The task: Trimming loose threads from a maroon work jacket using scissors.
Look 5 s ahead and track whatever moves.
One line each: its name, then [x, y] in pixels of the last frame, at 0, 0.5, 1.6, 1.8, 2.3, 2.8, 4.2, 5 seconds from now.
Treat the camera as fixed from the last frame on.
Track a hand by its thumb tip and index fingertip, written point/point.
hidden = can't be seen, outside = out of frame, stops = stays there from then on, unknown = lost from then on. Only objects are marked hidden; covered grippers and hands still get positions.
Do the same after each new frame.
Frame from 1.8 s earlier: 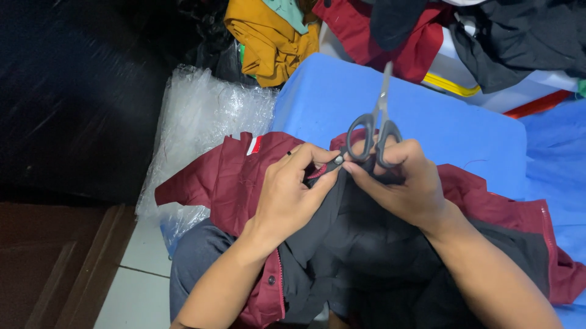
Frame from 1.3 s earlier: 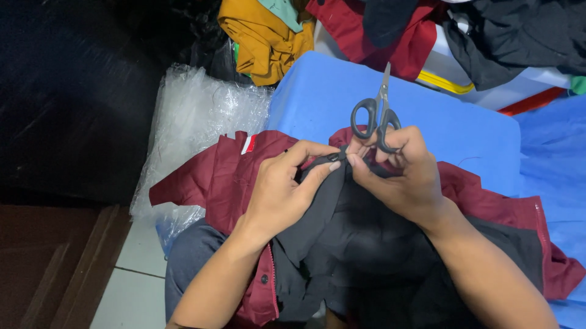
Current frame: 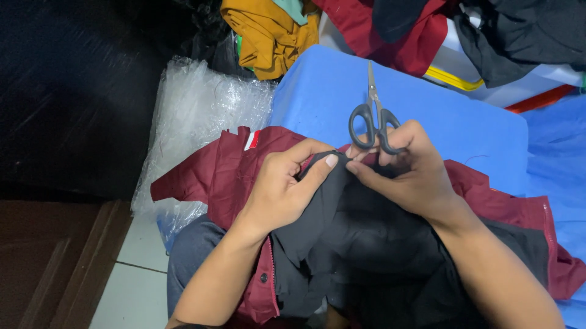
left hand: [330, 159]/[340, 159] [331, 157]/[342, 148] [347, 172]/[345, 164] [343, 168]/[344, 162] [346, 167]/[343, 153] [339, 168]/[337, 153] stops

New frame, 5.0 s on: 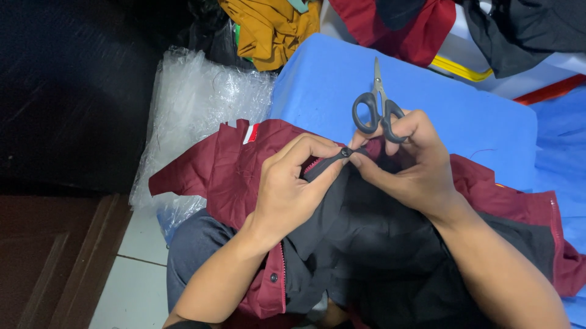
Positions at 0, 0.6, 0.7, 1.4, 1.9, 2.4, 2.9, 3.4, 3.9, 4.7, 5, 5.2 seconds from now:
maroon jacket with black lining: [357, 218] [357, 218] [357, 218] [354, 216] [355, 214] [354, 215] [358, 220] [359, 221] [359, 219] [368, 220] [368, 225] [369, 234]
black-handled scissors: [379, 102] [378, 104] [378, 104] [385, 93] [408, 90] [413, 91] [387, 99] [374, 120] [390, 99] [392, 117] [402, 120] [452, 147]
left hand: [342, 158]/[339, 154] [342, 157]/[342, 153] [342, 158]/[340, 153] [335, 160]/[318, 117] [312, 183]/[327, 160] [284, 197]/[298, 174] [316, 145]/[321, 146] [298, 142]/[287, 146] [317, 154]/[287, 169] [338, 163]/[318, 161] [333, 160]/[315, 149] [332, 160]/[309, 158]
right hand: [345, 153]/[383, 153] [347, 150]/[385, 152] [346, 149]/[387, 153] [358, 135]/[382, 121] [373, 122]/[412, 129] [376, 119]/[415, 125] [356, 142]/[388, 126] [354, 153]/[395, 148] [361, 155]/[405, 132] [374, 140]/[413, 146] [384, 150]/[424, 147] [427, 167]/[467, 175]

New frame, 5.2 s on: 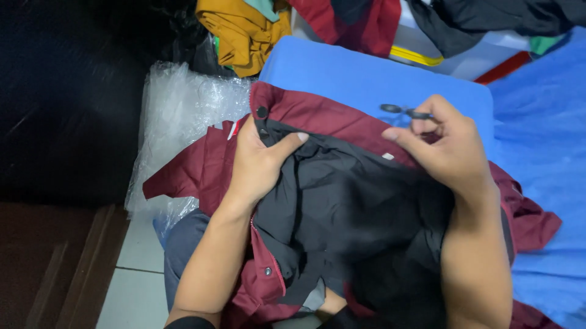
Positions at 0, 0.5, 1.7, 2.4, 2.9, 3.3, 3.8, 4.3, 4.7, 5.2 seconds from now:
maroon jacket with black lining: [343, 196] [361, 208] [352, 231] stops
black-handled scissors: [406, 111] [529, 160] [492, 201] [523, 240] [428, 195] [429, 191] [427, 189] [437, 192] [435, 192] [445, 193]
left hand: [303, 133]/[282, 133] [298, 142]/[289, 126] [357, 175]/[369, 171] [361, 185]/[338, 188] [364, 193]/[368, 196] [362, 209]/[373, 196] [370, 222]/[377, 199] [366, 197]/[375, 190] [368, 200]/[377, 197] [370, 199]/[381, 196]
right hand: [388, 133]/[422, 134] [455, 172]/[494, 176] [446, 206]/[473, 233] [445, 230]/[472, 252] [375, 212]/[410, 231] [382, 216]/[409, 224] [376, 205]/[407, 223] [379, 201]/[409, 221] [373, 201]/[402, 218] [386, 216]/[405, 210]

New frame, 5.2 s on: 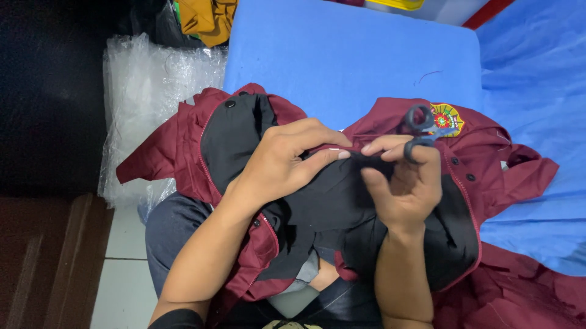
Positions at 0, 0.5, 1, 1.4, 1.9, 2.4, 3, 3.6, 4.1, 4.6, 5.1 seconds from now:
black-handled scissors: [425, 133] [439, 146] [393, 174] [384, 178] [384, 178] [383, 183] [383, 185] [384, 184] [384, 183] [396, 175] [400, 169]
left hand: [345, 150]/[355, 144] [342, 150]/[349, 145] [343, 151]/[346, 150] [343, 157]/[348, 154] [342, 158]/[347, 156] [338, 162]/[346, 158] [340, 167]/[345, 159] [340, 166]/[343, 162] [340, 167]/[343, 162] [339, 165]/[342, 161] [322, 158]/[320, 133]
right hand: [362, 165]/[384, 159] [405, 157]/[407, 179] [395, 194]/[410, 186] [391, 201]/[413, 198] [390, 203]/[412, 200] [390, 208]/[412, 205] [391, 209]/[411, 203] [390, 205]/[409, 201] [393, 204]/[409, 198] [399, 194]/[418, 194] [404, 190]/[422, 194]

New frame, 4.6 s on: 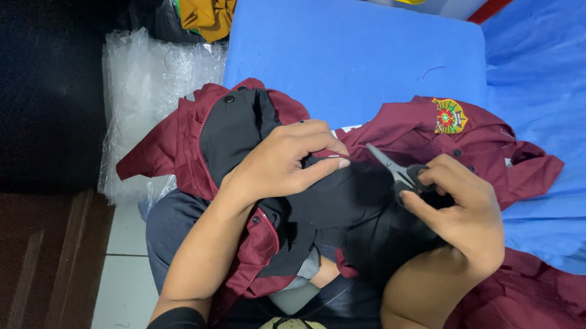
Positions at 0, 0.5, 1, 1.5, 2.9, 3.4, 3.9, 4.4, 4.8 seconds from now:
black-handled scissors: [400, 173] [404, 167] [402, 167] [371, 187] [370, 183] [369, 181] [371, 180] [373, 177] [417, 160]
left hand: [343, 162]/[345, 158] [326, 155]/[323, 130] [316, 149]/[319, 141] [327, 159]/[328, 152] [329, 163]/[327, 159] [328, 164]/[326, 161] [329, 167]/[325, 163] [328, 167]/[324, 162] [333, 173]/[323, 158]
right hand: [403, 192]/[422, 192] [408, 188]/[426, 193] [407, 188]/[426, 194] [377, 210]/[400, 205] [377, 204]/[397, 198] [376, 204]/[396, 200] [377, 202]/[395, 196] [380, 195]/[396, 192] [407, 169]/[428, 185]

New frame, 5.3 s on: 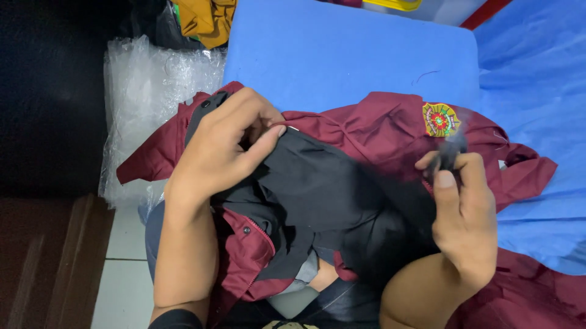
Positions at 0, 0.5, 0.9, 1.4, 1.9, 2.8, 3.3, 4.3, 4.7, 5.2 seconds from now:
maroon jacket with black lining: [328, 181] [328, 180] [330, 183] [334, 179] [338, 172] [325, 181] [306, 178] [293, 188] [297, 187] [316, 166]
black-handled scissors: [449, 154] [445, 152] [457, 159] [455, 146] [455, 105] [500, 128] [465, 140] [357, 193] [406, 186] [480, 102]
left hand: [279, 128]/[277, 130] [305, 123]/[292, 129] [289, 118]/[275, 133] [272, 107]/[260, 123] [247, 112]/[260, 112] [208, 119]/[204, 117] [131, 110]/[124, 102] [198, 60]/[193, 72] [185, 60]/[183, 85] [189, 66]/[203, 99]
right hand: [446, 171]/[431, 168] [437, 151]/[454, 165] [451, 159]/[463, 186] [447, 135]/[468, 182] [443, 89]/[455, 131] [489, 113]/[486, 156] [457, 143]/[452, 163] [352, 239]/[386, 216] [400, 196]/[433, 215] [464, 88]/[481, 124]

